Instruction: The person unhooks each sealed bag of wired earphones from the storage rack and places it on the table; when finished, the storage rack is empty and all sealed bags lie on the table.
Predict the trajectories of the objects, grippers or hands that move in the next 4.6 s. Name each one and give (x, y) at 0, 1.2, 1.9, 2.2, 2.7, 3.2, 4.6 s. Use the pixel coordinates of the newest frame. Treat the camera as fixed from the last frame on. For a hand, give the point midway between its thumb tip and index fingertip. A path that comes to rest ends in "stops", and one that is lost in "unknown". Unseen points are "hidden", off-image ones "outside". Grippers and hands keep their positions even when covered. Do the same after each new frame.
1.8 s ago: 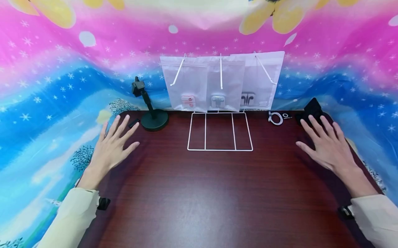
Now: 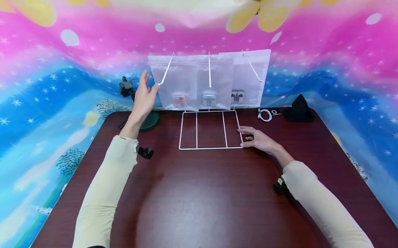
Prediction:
white bag with pink earphones: (175, 83) (171, 90) (165, 103) (162, 111) (158, 118) (148, 138) (176, 150)
left hand: (149, 76) (148, 67) (142, 76) (139, 81) (132, 88) (124, 109) (156, 125)

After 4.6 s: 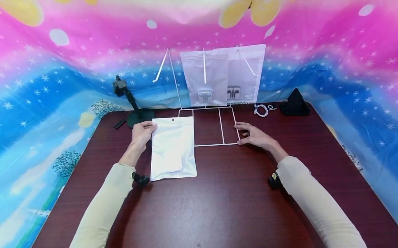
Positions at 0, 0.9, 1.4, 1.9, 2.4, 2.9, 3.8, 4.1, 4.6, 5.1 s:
white bag with light blue earphones: (205, 79) (205, 79) (205, 79) (205, 79) (205, 79) (207, 80) (200, 94) (201, 101) (199, 114) (201, 120)
left hand: (153, 124) (157, 125) (155, 111) (167, 93) (180, 72) (184, 73) (183, 80) (184, 85) (185, 95) (183, 102)

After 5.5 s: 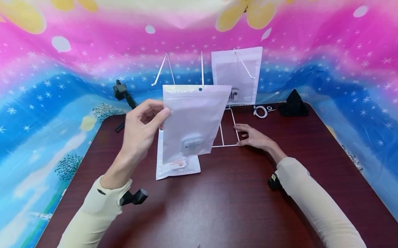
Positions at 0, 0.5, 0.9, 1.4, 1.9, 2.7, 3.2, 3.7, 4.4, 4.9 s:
white bag with light blue earphones: (193, 123) (161, 136) (136, 141) (121, 149) (118, 147) (136, 158) stops
left hand: (166, 109) (131, 123) (105, 131) (87, 135) (87, 134) (113, 144) (114, 148) (115, 139) (160, 117) (175, 122)

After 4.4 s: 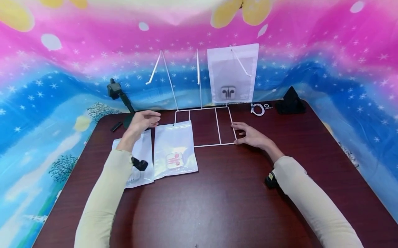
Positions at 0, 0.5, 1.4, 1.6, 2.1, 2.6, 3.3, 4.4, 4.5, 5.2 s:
white bag with black earphones: (233, 74) (233, 74) (233, 74) (233, 74) (233, 74) (232, 75) (232, 78) (244, 100) (244, 103) (248, 113)
left hand: (156, 116) (171, 121) (174, 125) stops
right hand: (229, 133) (229, 133) (229, 133) (230, 133) (235, 121) (251, 66) (247, 59) (263, 74) (265, 75) (270, 84)

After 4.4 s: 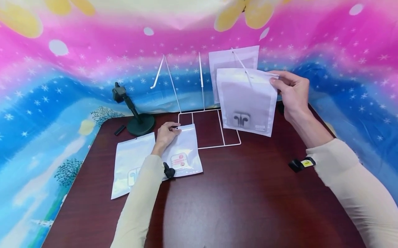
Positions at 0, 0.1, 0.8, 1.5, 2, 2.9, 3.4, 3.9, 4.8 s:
white bag with black earphones: (248, 101) (248, 104) (251, 114) (238, 134) (237, 139) (234, 140) stops
right hand: (266, 75) (268, 77) (274, 86) (253, 109) (251, 113) (242, 116) (241, 119) (242, 117) (257, 71)

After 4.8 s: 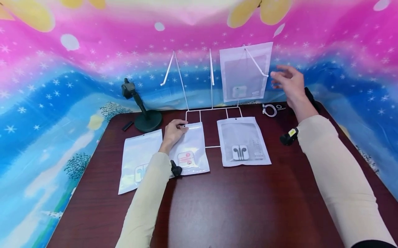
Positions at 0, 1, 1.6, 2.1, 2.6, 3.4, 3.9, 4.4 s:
white bag with mint green earphones: (246, 72) (248, 79) (258, 87) (261, 96) (268, 107) (304, 124) (308, 134) (302, 138)
right hand: (269, 69) (264, 56) (272, 61) (279, 71) (289, 80) (326, 98) (322, 110) (313, 113)

